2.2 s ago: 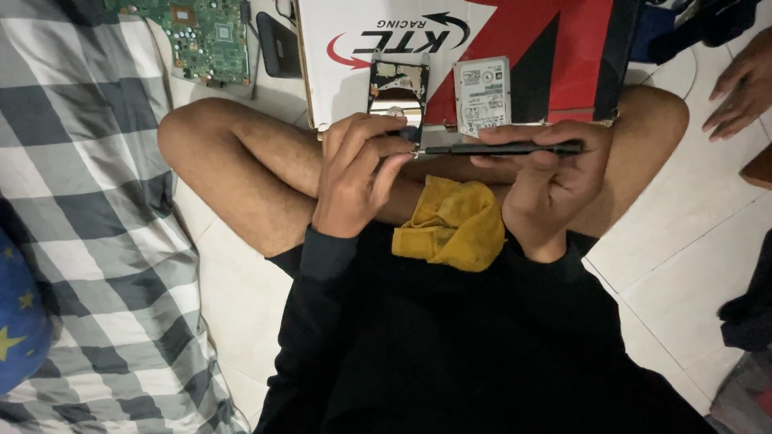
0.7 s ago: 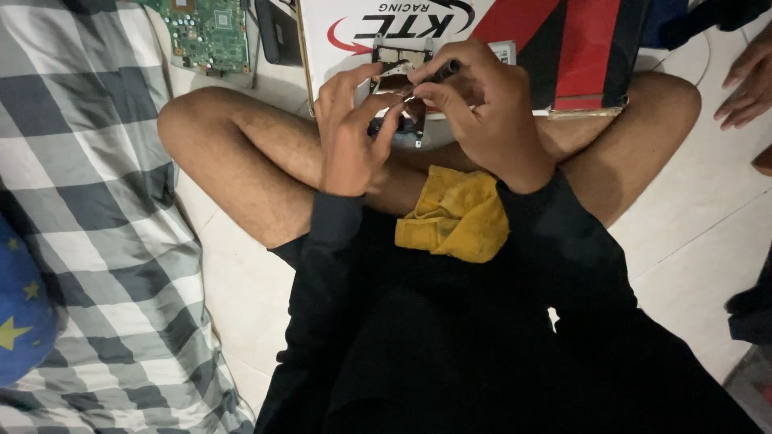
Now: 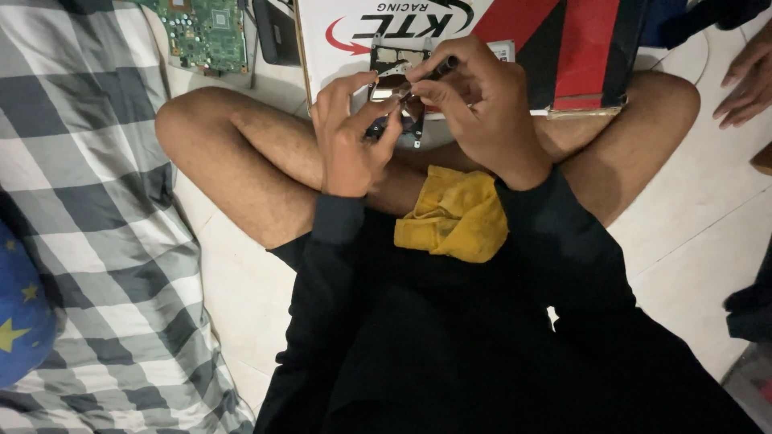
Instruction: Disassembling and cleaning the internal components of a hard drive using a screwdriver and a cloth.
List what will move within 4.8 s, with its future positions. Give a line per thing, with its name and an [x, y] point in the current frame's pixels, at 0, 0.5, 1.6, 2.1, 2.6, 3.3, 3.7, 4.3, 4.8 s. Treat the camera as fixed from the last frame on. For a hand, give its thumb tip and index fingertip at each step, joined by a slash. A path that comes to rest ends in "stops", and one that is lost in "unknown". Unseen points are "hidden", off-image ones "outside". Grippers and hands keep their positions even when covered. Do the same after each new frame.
black precision screwdriver: [428, 78] [429, 79] [417, 79] [417, 75] [414, 77] [419, 72] [407, 80] hidden hidden
open hard drive with exposed platter: [397, 94] [397, 95] [396, 95] [395, 95] [395, 93] [396, 95] [396, 94] [394, 96] [382, 119]
left hand: [396, 107]/[393, 105] [391, 118]/[394, 101] [393, 123]/[393, 105] [392, 124]/[390, 108] [394, 127]/[389, 107] [392, 127]/[395, 108] [389, 126]/[394, 107] [389, 127]/[392, 113] [397, 132]/[396, 121]
right hand: [412, 85]/[426, 68] [413, 85]/[428, 67] [394, 94]/[414, 70] [396, 86]/[416, 61] [389, 92]/[413, 66] [391, 86]/[420, 59] [407, 90]/[415, 87] [434, 67]/[439, 87] [401, 81]/[408, 110]

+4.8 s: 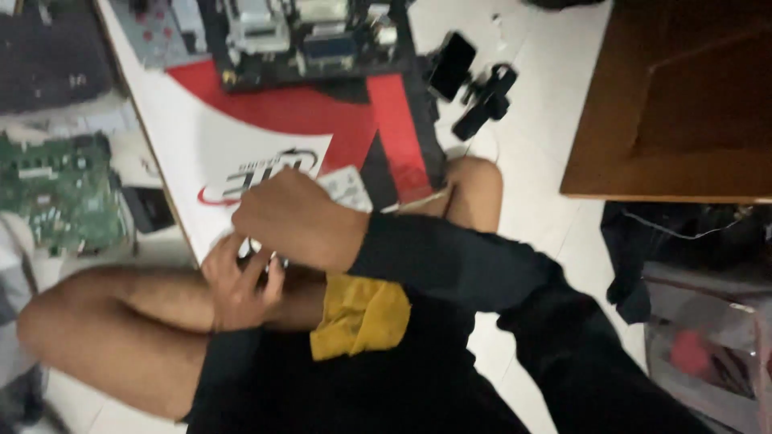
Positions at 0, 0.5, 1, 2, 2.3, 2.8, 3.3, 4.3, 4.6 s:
open hard drive with exposed platter: [259, 251] [257, 244] [255, 245] [254, 243] [249, 248] [263, 228] stops
right hand: [261, 221]/[273, 241] [280, 218]/[282, 237] [279, 222]/[279, 240] [267, 230]/[275, 242] [263, 239]/[265, 245] [275, 225]/[275, 213] [275, 226]/[290, 220] [268, 229]/[283, 226] [269, 231]/[287, 225]

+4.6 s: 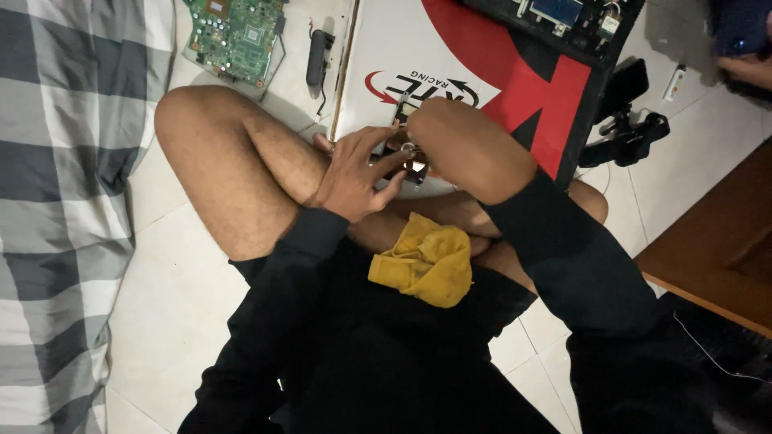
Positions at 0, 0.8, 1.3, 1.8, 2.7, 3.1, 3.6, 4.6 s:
open hard drive with exposed platter: [410, 142] [409, 144] [408, 144] [408, 149] [407, 144] [406, 147] [408, 144] [388, 156]
right hand: [413, 151]/[432, 155] [413, 148]/[427, 146] [425, 152]/[435, 145] [407, 141]/[414, 137] [397, 144]/[418, 155] [400, 146]/[408, 147] [407, 153]/[425, 148] [394, 152]/[401, 161]

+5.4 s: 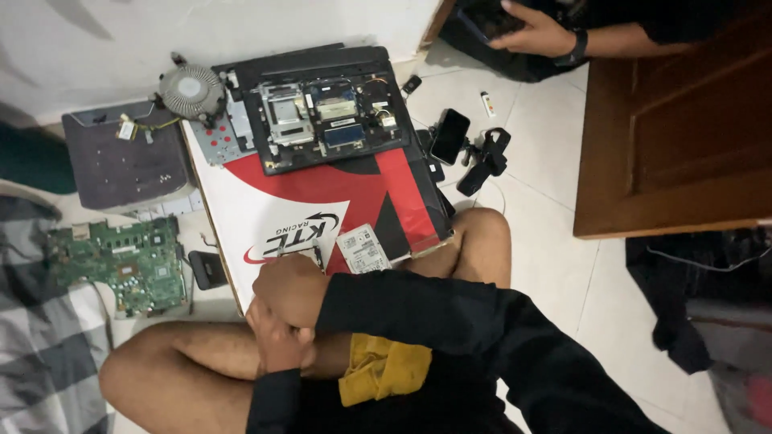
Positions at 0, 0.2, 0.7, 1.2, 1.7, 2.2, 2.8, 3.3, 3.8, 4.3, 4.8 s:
open hard drive with exposed platter: [302, 275] [303, 275] [303, 273] [301, 271] [296, 278] [291, 287] [289, 293] [293, 289] [293, 287] [290, 288] [287, 289]
left hand: [303, 317]/[285, 285] [301, 316]/[289, 292] [305, 305]/[294, 294] [297, 326]/[288, 321] [307, 300]/[297, 290] [303, 295]/[297, 298] [307, 292]/[293, 290] [310, 293]/[297, 293] [313, 300]/[297, 299] stops
right hand: [288, 291]/[274, 282] [280, 271]/[290, 279] [277, 293]/[286, 302] [298, 295]/[281, 263] [316, 300]/[306, 264] [296, 283]/[300, 281] [293, 287]/[293, 281] [296, 282]/[294, 280] [287, 283]/[294, 280] [288, 283]/[294, 281] [282, 289]/[288, 281]

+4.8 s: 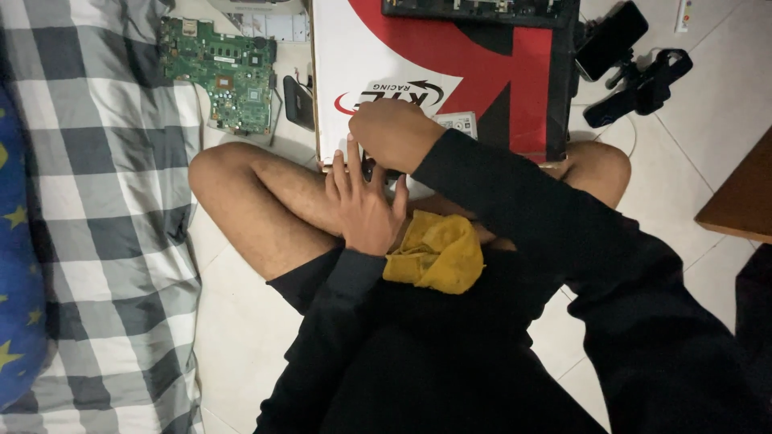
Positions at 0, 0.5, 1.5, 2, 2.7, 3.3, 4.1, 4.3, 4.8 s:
open hard drive with exposed platter: [379, 149] [390, 146] [398, 144] [398, 146] stops
left hand: [402, 175]/[386, 158] [386, 174]/[370, 141] [417, 182]/[402, 149] [416, 187]/[400, 157] [413, 183]/[401, 155] [410, 178]/[400, 150] [394, 182]/[385, 154] [392, 184]/[386, 158] [374, 183]/[366, 160]
right hand: [370, 151]/[378, 144] [475, 215]/[475, 223] [490, 228]/[485, 252] [490, 230]/[483, 249] [491, 232]/[494, 258] [493, 230]/[496, 259] [487, 240]/[486, 262] [483, 240]/[484, 259] [472, 240]/[477, 254]

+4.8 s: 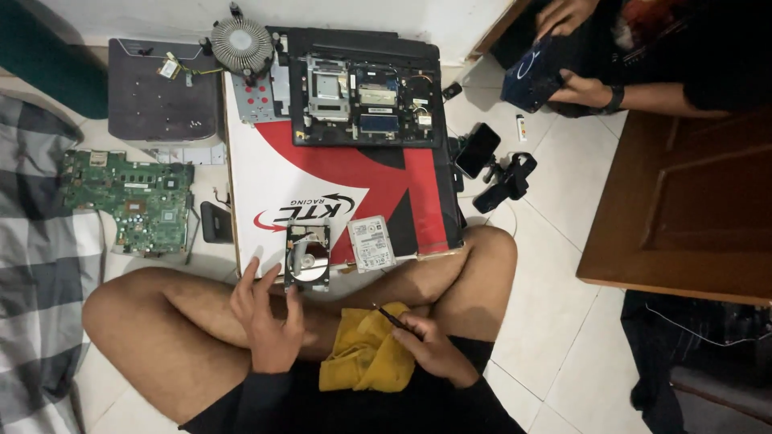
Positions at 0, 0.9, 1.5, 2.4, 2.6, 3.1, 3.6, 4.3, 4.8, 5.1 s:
black precision screwdriver: [401, 324] [400, 330] [393, 329] [423, 297] [365, 256] [326, 248] [321, 246] [316, 251] hidden hidden
left hand: [290, 290]/[279, 269] [289, 290]/[280, 268] [290, 290]/[281, 268] [298, 282]/[281, 261] [324, 289]/[301, 261] [316, 285]/[306, 265] [312, 281]/[305, 263] [309, 280]/[304, 261] [322, 271]/[297, 263] [325, 273]/[300, 261]
right hand: [394, 328]/[400, 341] [390, 333]/[389, 344] [397, 329]/[395, 344] [400, 293]/[393, 293] [363, 256]/[361, 254] [320, 245]/[322, 245] [313, 245]/[313, 242] [304, 261]/[307, 247] [342, 284]/[327, 269] [329, 260]/[333, 260]

